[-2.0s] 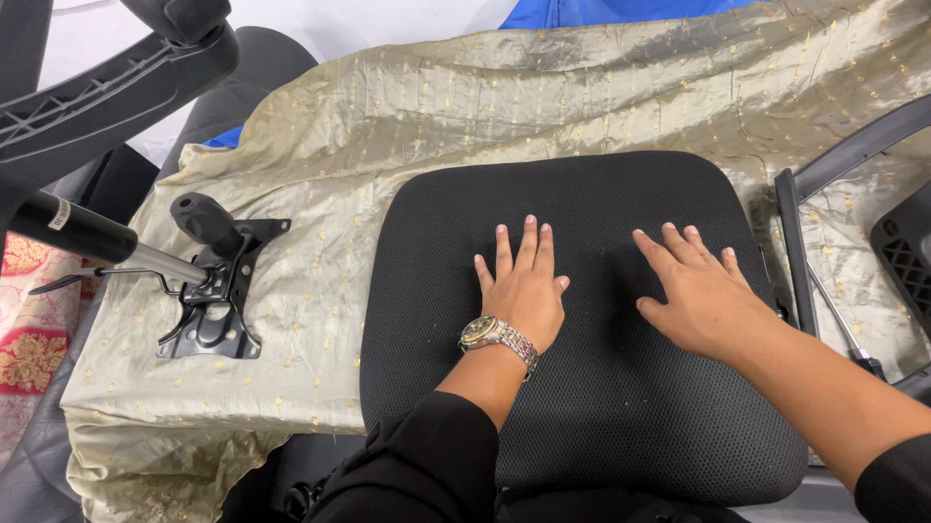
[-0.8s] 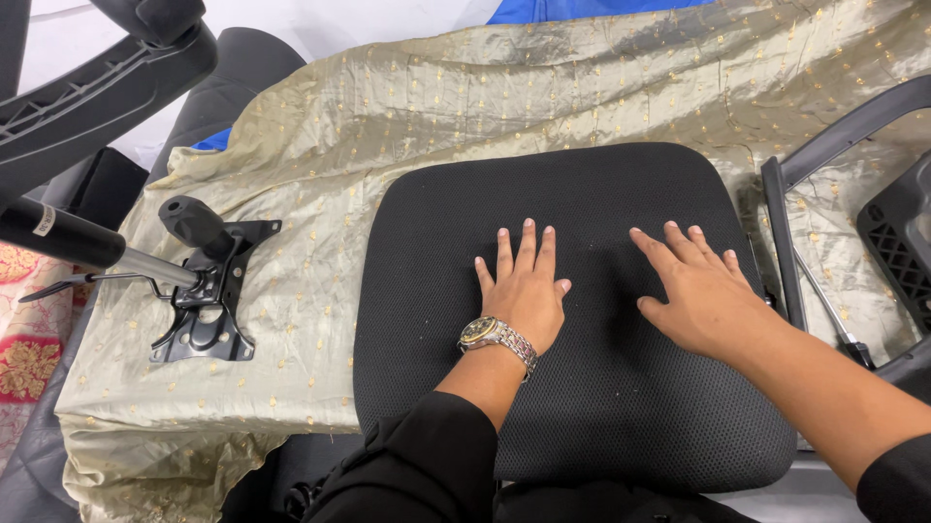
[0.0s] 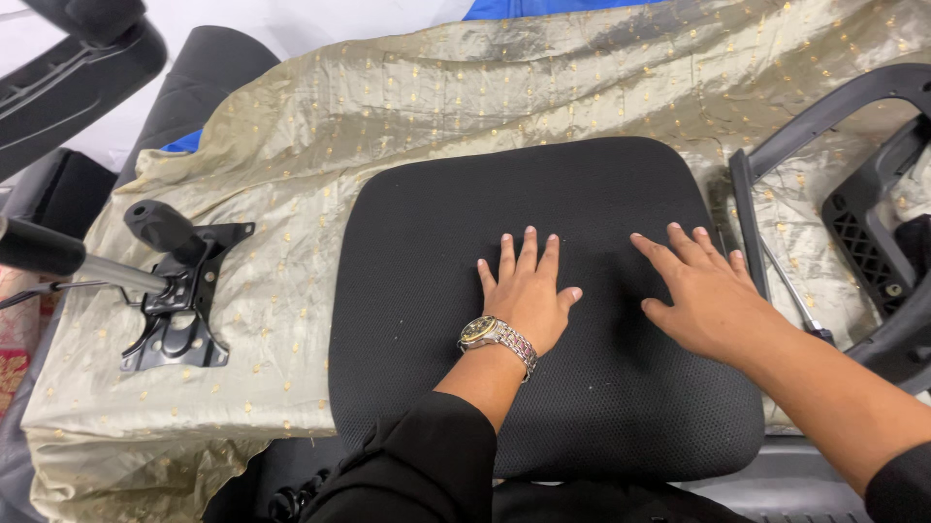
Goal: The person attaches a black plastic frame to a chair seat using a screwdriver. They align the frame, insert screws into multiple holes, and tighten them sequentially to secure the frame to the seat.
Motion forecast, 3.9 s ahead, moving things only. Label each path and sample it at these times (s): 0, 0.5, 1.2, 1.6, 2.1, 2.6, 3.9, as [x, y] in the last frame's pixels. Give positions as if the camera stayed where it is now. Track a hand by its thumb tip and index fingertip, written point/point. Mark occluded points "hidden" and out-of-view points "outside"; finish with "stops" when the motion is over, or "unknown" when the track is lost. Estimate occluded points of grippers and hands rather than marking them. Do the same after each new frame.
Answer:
black plastic armrest frame with holes: [858, 94] [858, 94] outside outside outside [488, 325] [504, 362]
left hand: [578, 292]/[553, 238] [752, 310]/[737, 277] [773, 323]/[757, 291] [758, 310]/[753, 291] [683, 324]/[679, 293] [403, 229]/[472, 256] [706, 311]/[682, 314]
right hand: [651, 308]/[642, 237] [847, 323]/[836, 283] outside outside outside [531, 398]/[530, 316] [891, 251]/[872, 240]

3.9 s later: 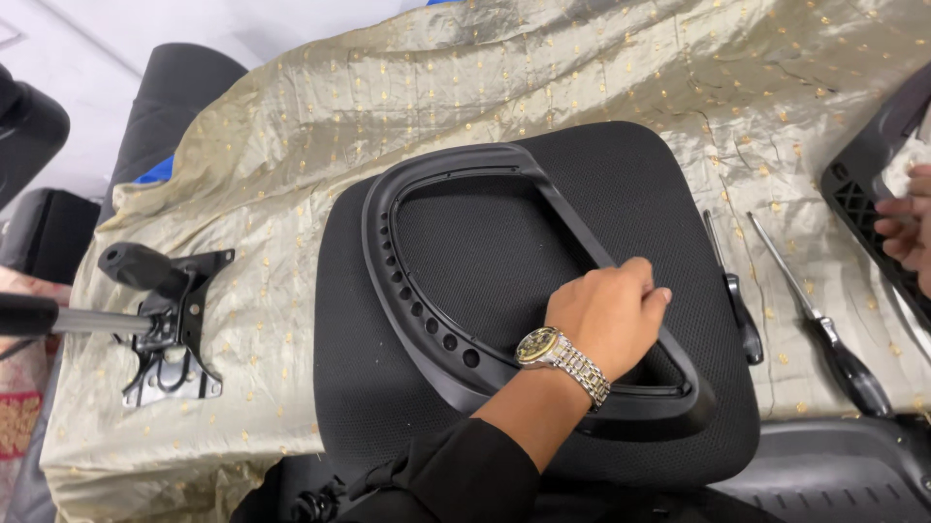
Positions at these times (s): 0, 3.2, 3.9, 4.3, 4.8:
black plastic armrest frame with holes: [465, 372] [443, 366] stops
curved grey trim strip: hidden hidden [699, 185] [428, 299] [385, 305]
left hand: [671, 294]/[649, 298] [733, 330]/[717, 317] [651, 194]/[693, 195] [363, 214]/[397, 212] [376, 222]/[362, 201]
right hand: [882, 194]/[863, 184] [906, 175]/[922, 180] [743, 262]/[768, 233] [496, 367]/[514, 340] [425, 368]/[437, 349]

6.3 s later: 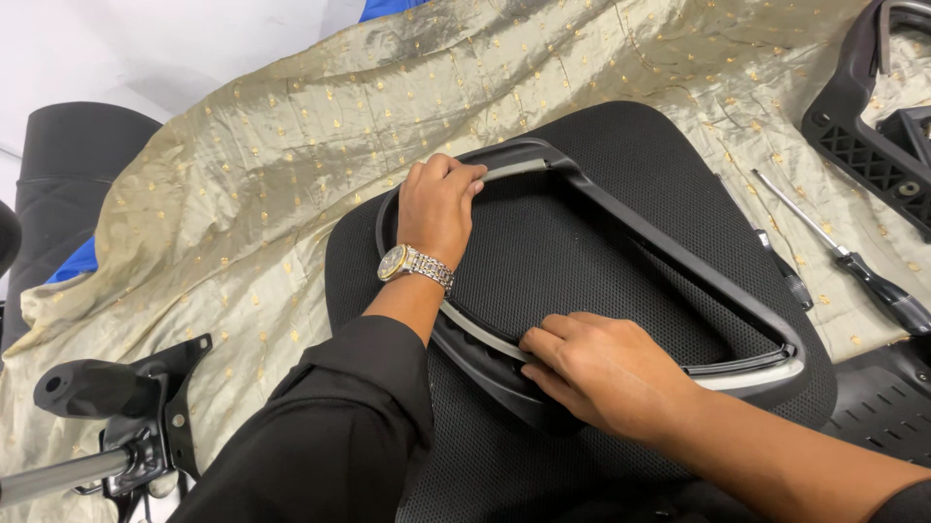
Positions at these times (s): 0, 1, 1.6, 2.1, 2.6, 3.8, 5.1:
curved grey trim strip: [468, 325] [489, 352] [490, 341] [484, 343] [491, 346] [457, 331] [534, 363]
left hand: [481, 183]/[487, 172] [481, 242]/[470, 197] [438, 268]/[425, 228] [472, 331]/[433, 257] [470, 317]/[470, 308] [551, 374]/[551, 368] [725, 392]/[711, 394]
right hand: [530, 376]/[536, 355] [570, 232]/[545, 185] [532, 301]/[524, 263] [521, 371]/[536, 371] [544, 384]/[559, 384] [651, 390]/[649, 380] [754, 382]/[750, 373]

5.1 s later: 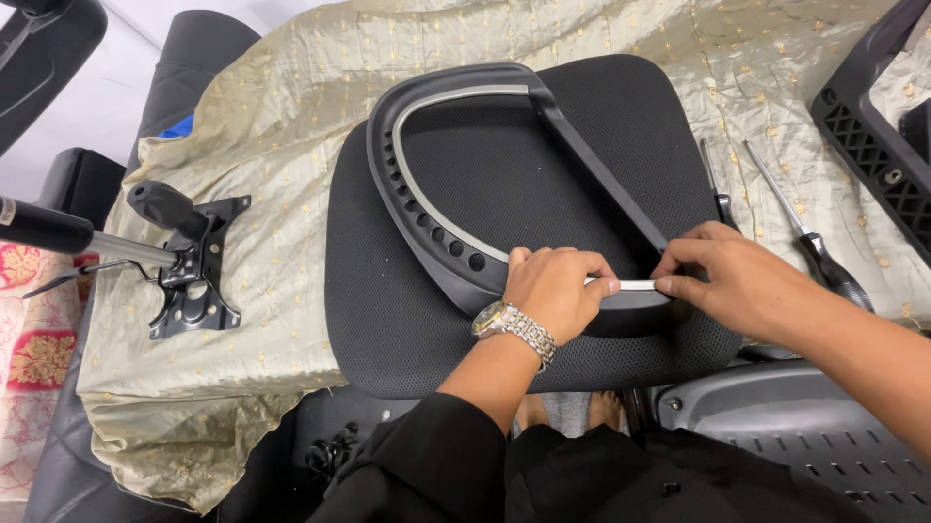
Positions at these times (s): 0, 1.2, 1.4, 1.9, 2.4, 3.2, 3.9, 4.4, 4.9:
black plastic armrest frame with holes: [471, 276] [462, 267] [453, 258] outside [564, 153] [577, 171] stops
curved grey trim strip: [448, 227] [445, 220] [436, 207] hidden hidden hidden hidden hidden hidden
left hand: [615, 284]/[609, 290] [572, 258]/[587, 244] [566, 236]/[577, 236] [391, 166]/[353, 161] [380, 214]/[416, 237] [552, 242]/[544, 225] [662, 291]/[636, 274] [667, 283]/[639, 286] [684, 273]/[657, 265]
right hand: [656, 286]/[661, 283] [645, 317]/[580, 267] [632, 327]/[570, 256] [707, 98]/[661, 80] [690, 200]/[642, 208] [708, 191]/[729, 179] [837, 176]/[854, 164] unknown

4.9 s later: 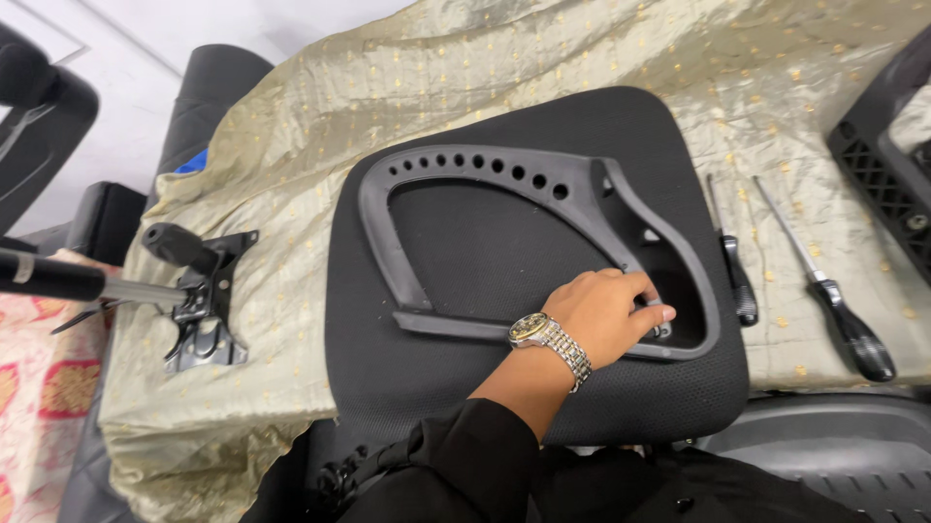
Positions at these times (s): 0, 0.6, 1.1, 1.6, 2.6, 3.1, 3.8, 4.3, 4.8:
black plastic armrest frame with holes: [573, 202] [573, 202] [573, 202] [573, 202] [573, 202] [573, 202] [573, 202] [573, 202] [563, 178]
black tray of screws: hidden outside outside [783, 155] [775, 177] stops
small metal screw: hidden hidden hidden hidden hidden [782, 151] [560, 235] [509, 229] [515, 202]
left hand: [670, 314]/[647, 301] [720, 275]/[710, 262] [714, 304]/[710, 281] [702, 317]/[711, 267] [662, 296]/[630, 290] [636, 279]/[623, 282] [553, 230]/[569, 248] [524, 219]/[535, 240] [517, 177]/[529, 207]

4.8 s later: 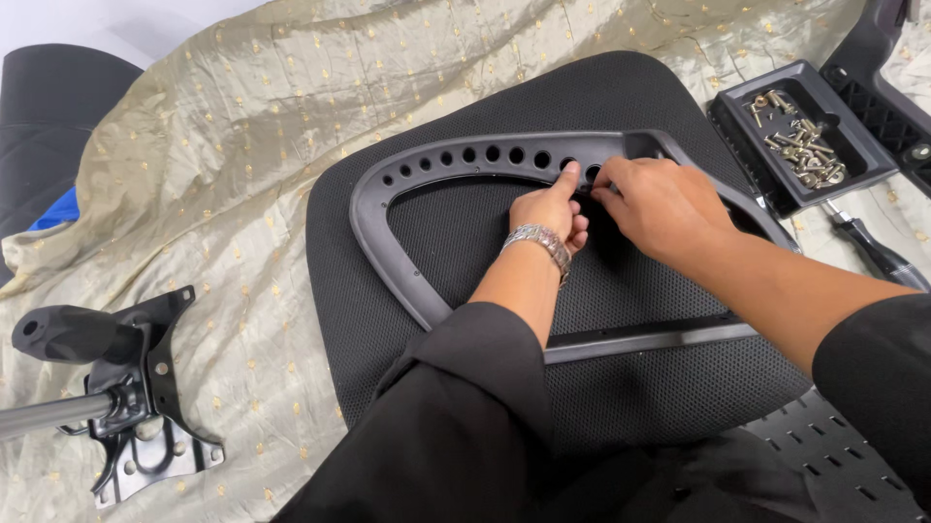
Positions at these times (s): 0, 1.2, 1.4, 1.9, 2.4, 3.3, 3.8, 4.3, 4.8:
black plastic armrest frame with holes: [589, 163] [576, 166] [577, 166] [579, 169] [575, 171] [593, 191] stops
small black-handled screwdriver: [762, 203] [762, 203] [762, 203] [762, 203] [762, 203] [755, 219] [771, 197] [771, 118] [640, 158]
left hand: [572, 166]/[580, 195] [568, 172]/[587, 193] [578, 179]/[586, 194] [585, 191]/[589, 197] [575, 181]/[583, 198] [572, 184]/[573, 202] stops
right hand: [601, 192]/[609, 186] [593, 181]/[603, 174] [595, 180]/[605, 171] [593, 183]/[605, 175] [591, 184]/[604, 180] [771, 245]/[774, 215] [811, 207]/[786, 183] [832, 79]/[842, 67] [658, 147]/[671, 128]

